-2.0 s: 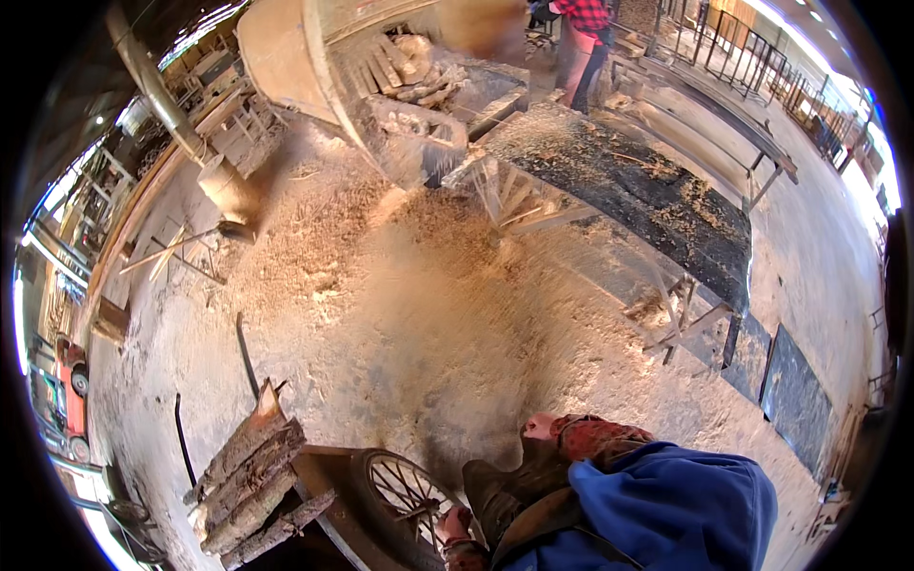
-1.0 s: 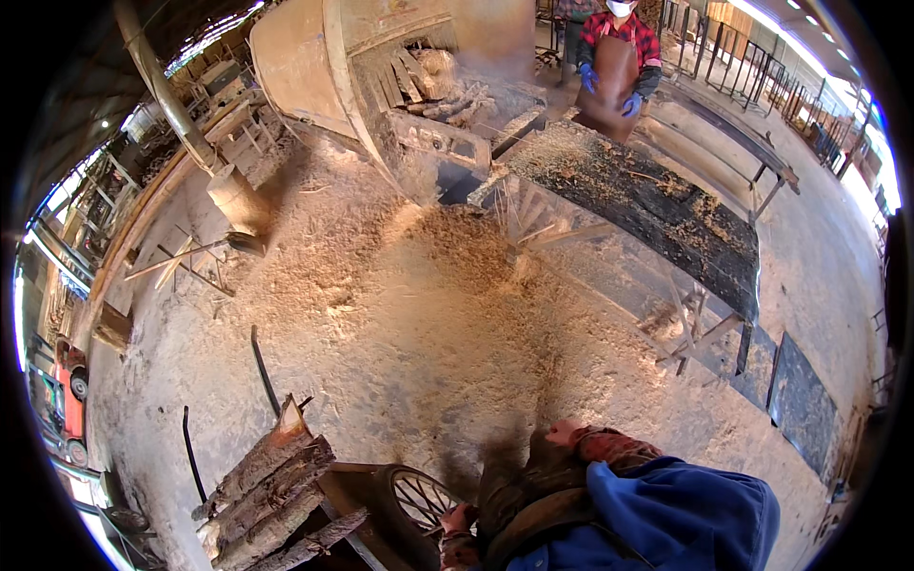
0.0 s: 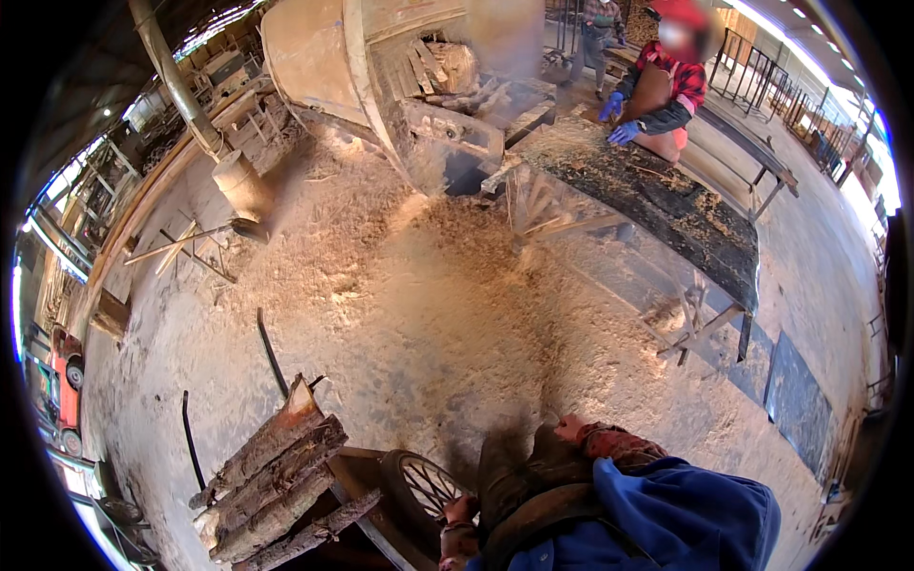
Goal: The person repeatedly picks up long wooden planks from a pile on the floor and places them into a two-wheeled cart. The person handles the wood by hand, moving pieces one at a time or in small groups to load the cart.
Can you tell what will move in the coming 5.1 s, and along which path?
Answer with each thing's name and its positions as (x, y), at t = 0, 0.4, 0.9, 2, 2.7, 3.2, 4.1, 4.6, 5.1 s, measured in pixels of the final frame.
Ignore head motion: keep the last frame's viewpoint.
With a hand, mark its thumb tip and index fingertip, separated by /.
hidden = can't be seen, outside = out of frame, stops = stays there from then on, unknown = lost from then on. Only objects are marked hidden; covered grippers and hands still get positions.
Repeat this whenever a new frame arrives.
left hand: (466, 494)/(470, 498) (468, 501)/(472, 501) (479, 493)/(481, 495) (478, 490)/(479, 492) (460, 440)/(463, 445) (463, 425)/(464, 433) (431, 330)/(433, 335) (474, 303)/(479, 314) (474, 308)/(483, 316)
right hand: (555, 432)/(560, 432) (557, 434)/(561, 433) (566, 434)/(569, 432) (570, 421)/(571, 422) (578, 358)/(579, 364) (530, 251)/(535, 256) (452, 98)/(456, 89) (455, 107)/(458, 104) (488, 112)/(496, 110)

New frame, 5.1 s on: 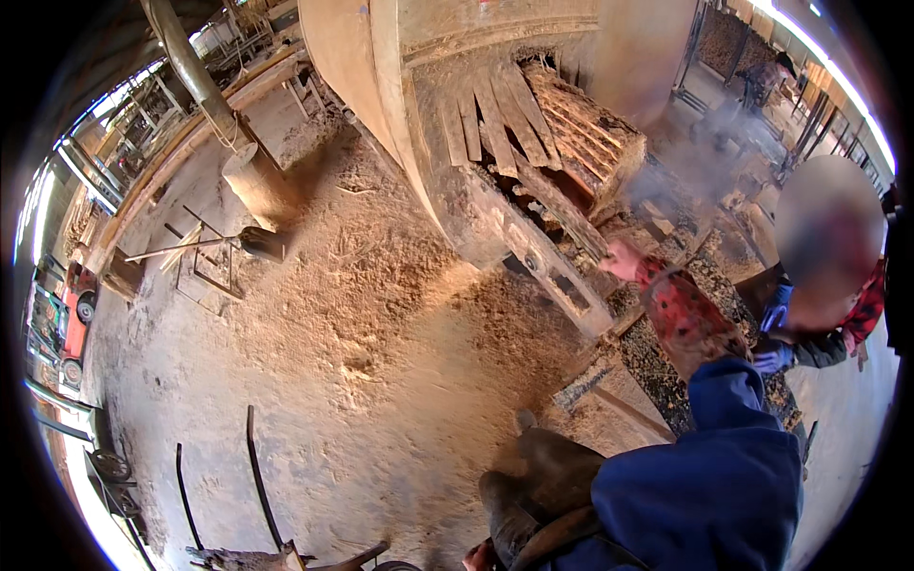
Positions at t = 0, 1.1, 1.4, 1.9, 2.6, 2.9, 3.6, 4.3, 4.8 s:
wide mossy bark-covered wood slab: (560, 208) (649, 356) (654, 388) (639, 419) (481, 535) outside outside hidden hidden
left hand: (484, 542)/(492, 545) (539, 487)/(544, 489) (618, 414)/(632, 413) (631, 440)/(657, 436) (542, 544)/(566, 521) outside outside outside unknown
right hand: (602, 264)/(615, 260) (697, 498)/(708, 493) (695, 529)/(703, 524) (686, 560)/(695, 547) (674, 545)/(674, 528) (654, 550)/(649, 537) outside outside outside

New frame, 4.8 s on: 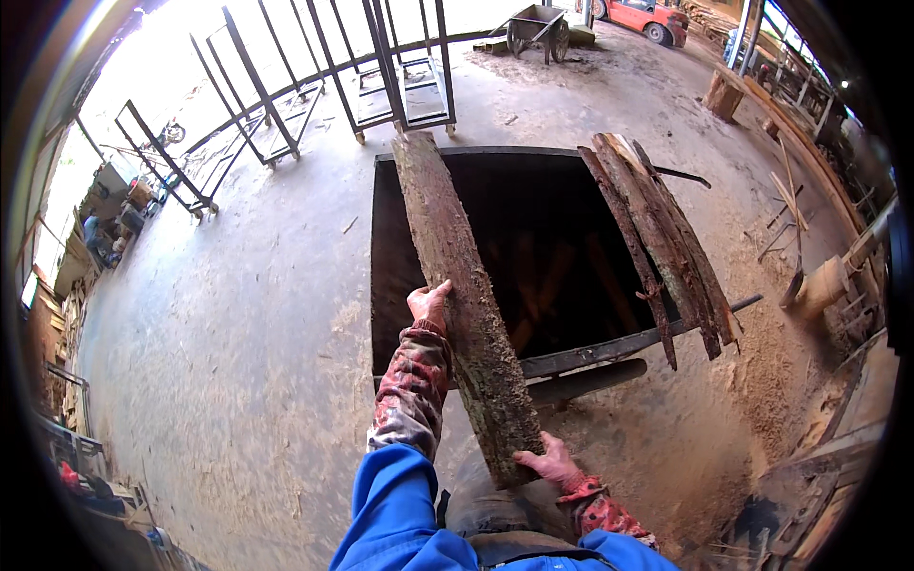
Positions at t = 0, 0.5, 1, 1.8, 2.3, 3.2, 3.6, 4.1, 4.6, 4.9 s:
wide mossy bark-covered wood slab: (463, 300) (441, 286) (436, 290) (413, 289) (415, 312) (401, 294) hidden hidden hidden hidden
left hand: (450, 282)/(433, 287) (427, 265)/(415, 267) (422, 268)/(410, 269) (460, 300)/(453, 275) (450, 309)/(451, 294) (443, 307)/(443, 290) (524, 374)/(523, 368) (546, 473)/(543, 470) (558, 501)/(550, 496) (567, 521)/(559, 515)
right hand: (518, 456)/(524, 437) (469, 436)/(477, 421) (464, 440)/(470, 423) (446, 446)/(449, 429) (436, 445)/(444, 427) (521, 488)/(523, 485) outside outside outside outside

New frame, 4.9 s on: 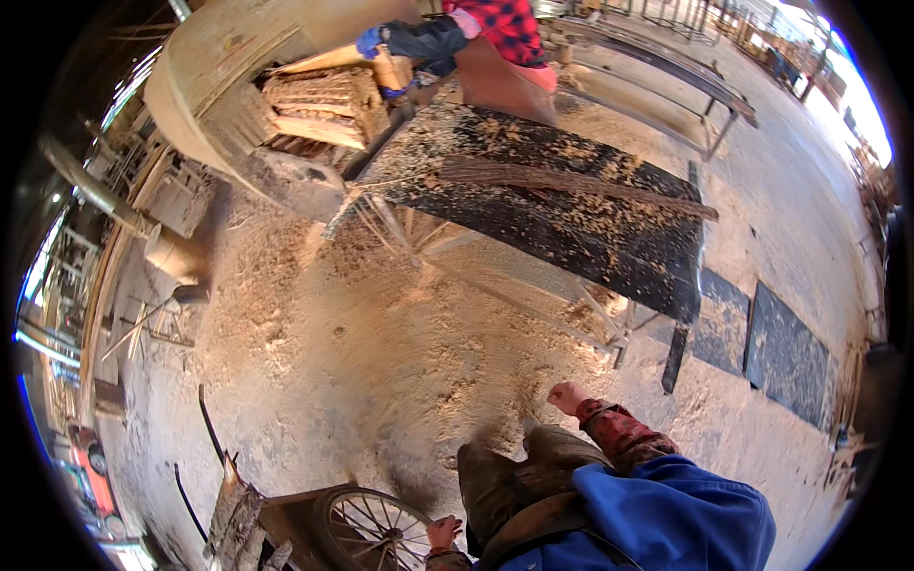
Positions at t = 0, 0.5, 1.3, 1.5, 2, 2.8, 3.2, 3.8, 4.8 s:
tapered reddish-brown bark slab: (578, 186) (578, 186) (544, 184) (520, 181) (508, 204) (327, 358) (282, 398) (255, 472) (226, 526)
left hand: (452, 517)/(455, 519) (433, 471)/(438, 474) (472, 454)/(480, 457) (493, 440)/(501, 443) (485, 428)/(493, 430) (386, 386)/(388, 375) (331, 395)/(329, 388) (289, 474)/(288, 474) outside
right hand: (549, 399)/(551, 397) (538, 352)/(542, 349) (541, 193)/(545, 177) (540, 193)/(539, 169) (543, 223)/(542, 212) (367, 358)/(372, 341) (310, 379)/(316, 367) (304, 428)/(313, 415) (254, 501)/(257, 481)

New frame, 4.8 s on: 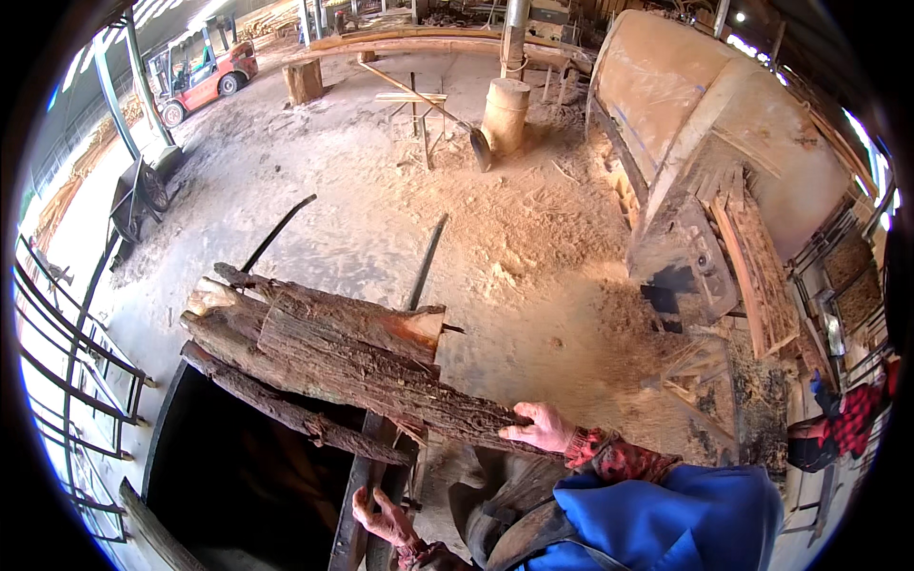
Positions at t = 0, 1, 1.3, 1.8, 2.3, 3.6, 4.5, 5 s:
tapered reddish-brown bark slab: (407, 393) (374, 330) (374, 318) (377, 302) (383, 297) (331, 316) (335, 319) (340, 315)
left hand: (378, 495)/(364, 491) (347, 465)/(349, 477) (346, 464)/(350, 477) (344, 461)/(350, 477) (345, 465)/(352, 481) (349, 469)/(353, 482) (348, 469)/(352, 482) (347, 461)/(350, 478)
right hand: (506, 433)/(513, 411) (432, 335)/(446, 333) (433, 328)/(440, 327) (437, 320)/(448, 319) (419, 307)/(432, 305) (290, 305)/(290, 285) (329, 319)/(320, 299) (455, 342)/(460, 329)

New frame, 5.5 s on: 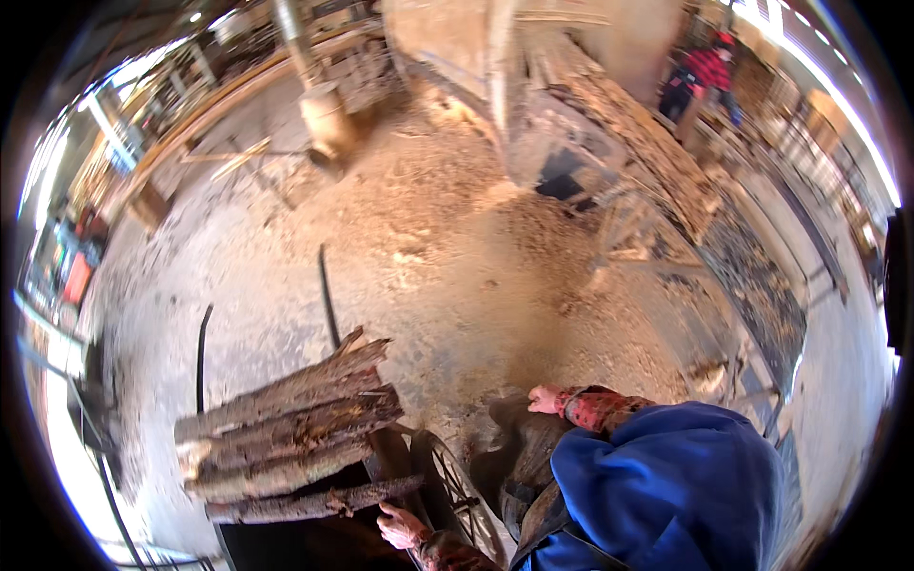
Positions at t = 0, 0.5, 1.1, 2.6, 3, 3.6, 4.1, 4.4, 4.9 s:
left hand: (383, 505)/(391, 520) (386, 507)/(382, 517) (532, 457)/(520, 461) (523, 488)/(525, 493) (523, 495)/(524, 498) (525, 501)/(515, 504) (520, 503)/(510, 506) stops
right hand: (529, 408)/(534, 401) (569, 420)/(573, 416) (625, 414)/(626, 412) (630, 422)/(630, 425) (628, 428)/(628, 431) (623, 435)/(623, 438) stops

